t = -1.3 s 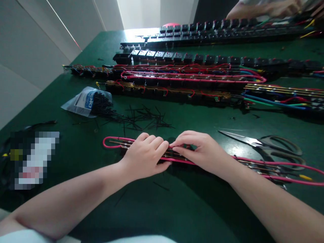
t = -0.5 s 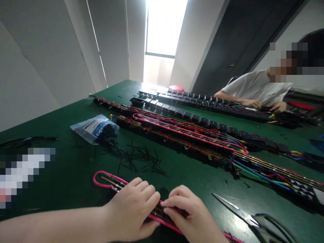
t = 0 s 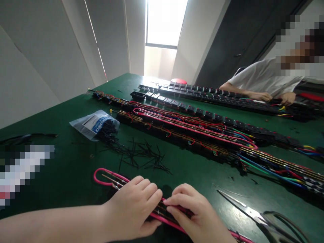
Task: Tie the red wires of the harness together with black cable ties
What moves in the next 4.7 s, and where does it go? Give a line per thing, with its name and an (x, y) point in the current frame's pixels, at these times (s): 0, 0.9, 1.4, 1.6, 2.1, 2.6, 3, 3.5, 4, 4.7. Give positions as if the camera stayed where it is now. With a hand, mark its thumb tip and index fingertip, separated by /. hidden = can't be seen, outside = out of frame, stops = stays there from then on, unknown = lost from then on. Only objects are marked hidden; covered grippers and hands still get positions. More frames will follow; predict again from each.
black cable tie: hidden (159, 233) (157, 223) (157, 223) (159, 221) (159, 222) hidden hidden hidden hidden
left hand: (159, 215)/(154, 203) (165, 229)/(153, 207) (167, 231)/(154, 201) (167, 231)/(153, 202) (166, 226)/(153, 203) (165, 222)/(152, 204) (164, 222)/(152, 203) (163, 218)/(152, 203) (161, 220)/(154, 201) (161, 220)/(155, 202)
right hand: (168, 205)/(162, 206) (167, 205)/(162, 210) (167, 211)/(161, 212) (164, 214)/(160, 216) (165, 213)/(159, 219) (164, 216)/(157, 220) (164, 217)/(159, 224) (163, 218)/(160, 227) (162, 215)/(162, 227) (165, 216)/(158, 224)

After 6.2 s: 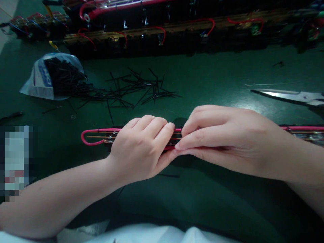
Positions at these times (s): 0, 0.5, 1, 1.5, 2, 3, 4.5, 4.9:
right hand: (184, 143)/(178, 153) (182, 142)/(181, 150) (184, 140)/(184, 150) (184, 142)/(181, 151) (185, 144)/(179, 152) (186, 142)/(179, 150) (183, 143)/(185, 152) (184, 141)/(187, 151)

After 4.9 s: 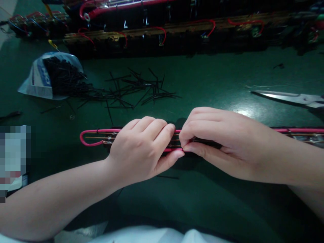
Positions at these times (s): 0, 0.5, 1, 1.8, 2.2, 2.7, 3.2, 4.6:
black cable tie: (182, 148) (184, 147) (183, 146) (185, 144) (186, 142) (184, 137) hidden (184, 135)
left hand: (180, 147)/(170, 133) (181, 148)/(172, 131) (181, 147)/(171, 132) (180, 149)/(176, 132) (179, 148)/(183, 137) (179, 147)/(186, 143) (177, 147)/(187, 145) (183, 160)/(187, 158)
right hand: (184, 142)/(187, 153) (186, 139)/(191, 150) (184, 139)/(188, 149) (188, 133)/(194, 146) (188, 132)/(190, 142) (188, 129)/(190, 141) (192, 134)/(194, 146) (200, 125)/(194, 135)

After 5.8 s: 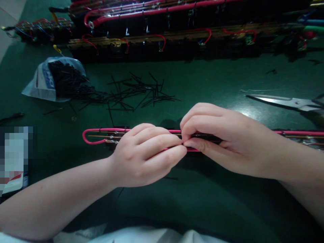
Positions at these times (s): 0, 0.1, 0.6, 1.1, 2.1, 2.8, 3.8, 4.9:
black cable tie: (183, 142) (183, 142) (183, 140) (184, 139) hidden hidden hidden (182, 151)
left hand: (178, 151)/(184, 151) (179, 151)/(185, 150) (174, 151)/(184, 148) (174, 152)/(185, 150) (182, 153)/(184, 153) (179, 152)/(183, 152) (181, 162)/(182, 158) (180, 159)/(182, 163)
right hand: (186, 139)/(189, 148) (187, 138)/(190, 147) (186, 135)/(188, 145) (189, 129)/(191, 142) (183, 138)/(190, 142) (183, 140)/(195, 152) (193, 156)/(208, 182) (186, 147)/(176, 153)

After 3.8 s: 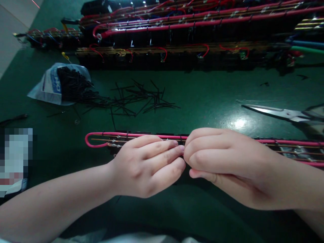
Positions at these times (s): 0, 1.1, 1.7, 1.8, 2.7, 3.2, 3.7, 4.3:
left hand: (180, 167)/(181, 164) (179, 164)/(181, 168) (179, 165)/(179, 171) (179, 164)/(179, 171) stops
right hand: (191, 162)/(205, 187) (184, 153)/(175, 159) (182, 152)/(175, 159) (182, 152)/(175, 159) (182, 152)/(173, 157) (182, 151)/(171, 156) (182, 151)/(176, 159) (181, 150)/(175, 159)

